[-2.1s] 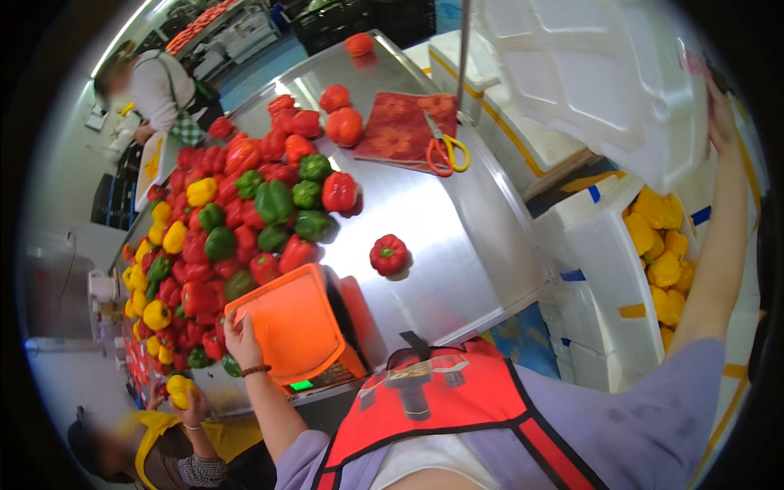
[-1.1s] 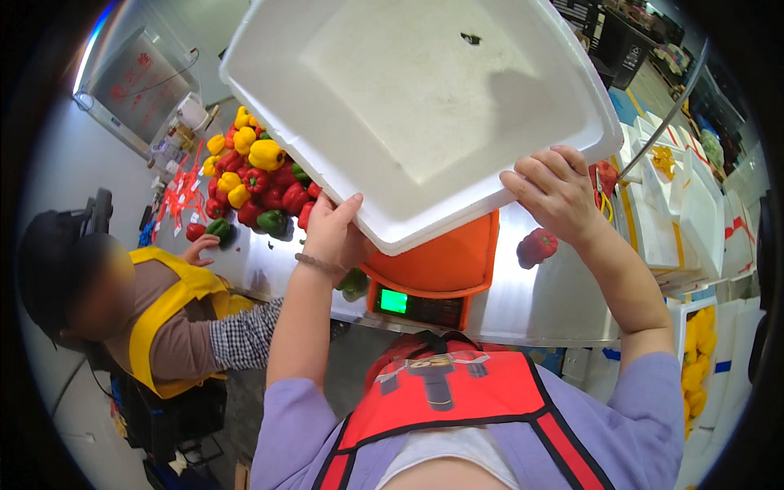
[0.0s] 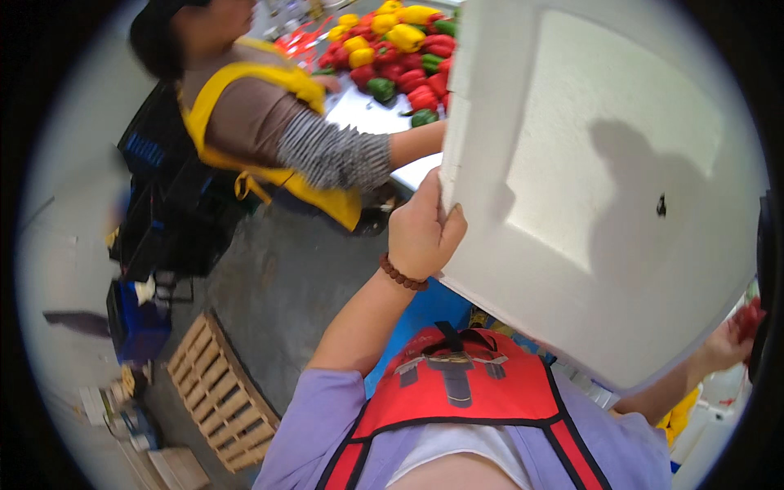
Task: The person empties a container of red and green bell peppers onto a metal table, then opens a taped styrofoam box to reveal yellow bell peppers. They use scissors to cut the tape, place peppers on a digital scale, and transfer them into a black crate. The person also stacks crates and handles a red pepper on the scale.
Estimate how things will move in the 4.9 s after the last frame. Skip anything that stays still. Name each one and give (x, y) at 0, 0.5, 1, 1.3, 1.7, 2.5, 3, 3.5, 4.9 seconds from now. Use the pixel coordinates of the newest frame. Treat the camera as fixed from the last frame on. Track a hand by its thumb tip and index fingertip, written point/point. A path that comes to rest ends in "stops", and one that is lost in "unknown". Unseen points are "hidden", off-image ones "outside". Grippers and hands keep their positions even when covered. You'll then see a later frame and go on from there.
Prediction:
white styrofoam box: (600, 184) (405, 240) (356, 322) (335, 350) (312, 350) hidden hidden hidden hidden
red bell pepper: (746, 322) (414, 305) (345, 376) (351, 399) (331, 374) hidden hidden hidden hidden
left hand: (457, 206)/(446, 168) (302, 316)/(284, 289) (320, 387)/(308, 379) (328, 413)/(316, 409) (320, 357)/(319, 359) (495, 283)/(494, 277) (581, 332)/(588, 329) outside/(632, 489) unknown
right hand: (742, 314)/(753, 308) (452, 327)/(423, 295) (337, 322)/(316, 305) (387, 316)/(376, 302) (445, 366)/(440, 350) (607, 362)/(616, 353) unknown

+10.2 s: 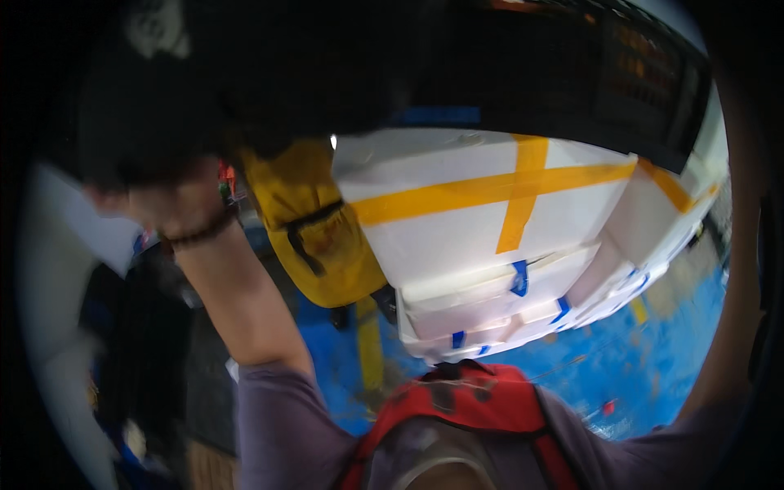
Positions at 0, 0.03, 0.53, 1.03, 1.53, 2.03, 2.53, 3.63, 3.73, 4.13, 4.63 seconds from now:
black crate of packed peppers: (233, 67) (187, 103) (97, 281) (196, 330) (232, 378) (213, 375) (219, 369) (162, 420) (162, 422) (163, 422) (150, 390)
left hand: (76, 181)/(116, 78) (76, 196)/(110, 98) (78, 325)/(79, 278) (215, 414)/(222, 398) (251, 461)/(257, 450) (201, 418)/(193, 410) (202, 418)/(193, 407) (170, 462)/(169, 460) (169, 462)/(168, 460) (170, 462)/(169, 461) (149, 429)/(149, 427)
right hand: (580, 81)/(565, 64) (537, 83)/(529, 64) (47, 330)/(36, 279) (221, 428)/(221, 423) (258, 453)/(257, 447) (262, 447)/(260, 443) (256, 329)/(261, 327) (167, 383)/(167, 380) (166, 383)/(167, 381) (166, 383)/(166, 381) (163, 359)/(164, 357)

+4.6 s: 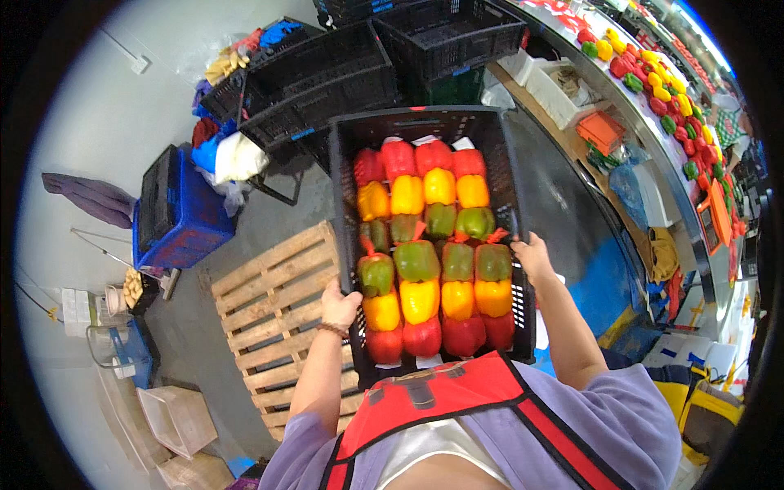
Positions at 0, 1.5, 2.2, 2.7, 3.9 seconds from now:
black crate of packed peppers: (431, 245) (453, 167) (450, 160) (452, 166) (429, 165)
empty black crate: (318, 92) (318, 92) (326, 87) (297, 127) (298, 280)
left hand: (356, 293)/(352, 277) (388, 153)/(391, 155) (335, 105)/(330, 97) (269, 135)/(265, 126) (308, 243)/(298, 249)
right hand: (514, 244)/(515, 242) (506, 197)/(514, 200) (500, 196)/(509, 198) (505, 195)/(515, 197) (483, 169)/(495, 169)

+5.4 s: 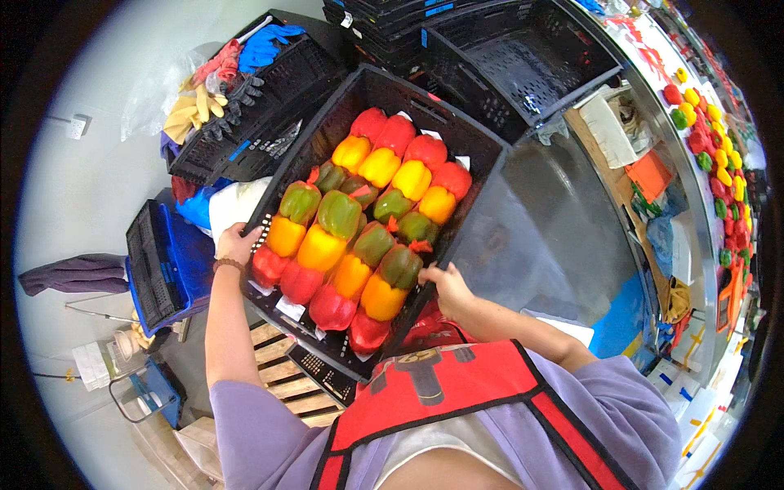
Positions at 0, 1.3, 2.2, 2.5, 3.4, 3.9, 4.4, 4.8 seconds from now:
black crate of packed peppers: (368, 220) (352, 104) (346, 149) (353, 155) (401, 142) (365, 120) (356, 123) (384, 131)
left hand: (260, 230)/(251, 229) (261, 110)/(256, 107) (228, 144)/(204, 133) (221, 171)/(225, 180) (236, 179)/(238, 183) (245, 185)/(247, 179) (252, 159)/(244, 157) (343, 159)/(356, 139)
right hand: (424, 272)/(431, 267) (336, 196)/(334, 210) (402, 194)/(390, 189) (402, 185)/(386, 181) (469, 211)/(455, 205) (393, 153)/(352, 170) (422, 201)/(414, 196) (413, 295)/(421, 293)

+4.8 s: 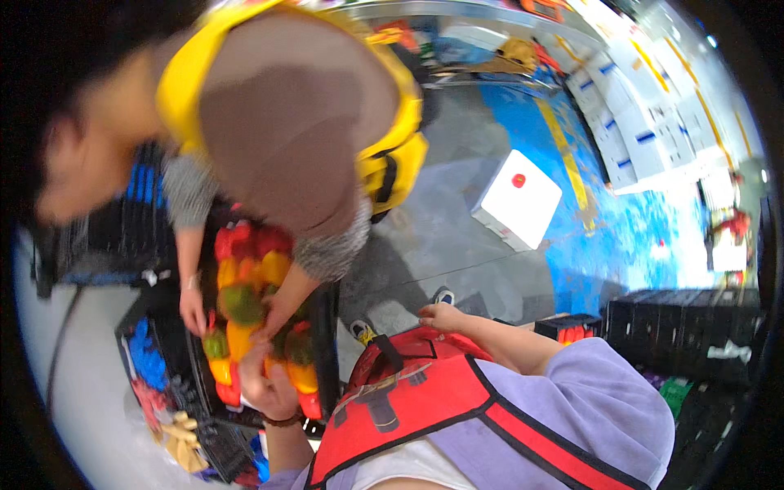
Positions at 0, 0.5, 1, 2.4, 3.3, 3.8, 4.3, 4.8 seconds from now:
left hand: (278, 362)/(264, 344) (445, 265)/(439, 251) (442, 169)/(435, 169) (531, 124)/(526, 124) (508, 117)/(499, 121) (483, 83)/(475, 89) (491, 84)/(484, 92) (510, 74)/(505, 82)
right hand: (421, 322)/(421, 312) (529, 322)/(530, 320) (520, 338)/(514, 341) (601, 239)/(598, 242) (600, 173)/(598, 178) (573, 100)/(570, 104) (554, 23)/(552, 22) (548, 26)/(547, 26)

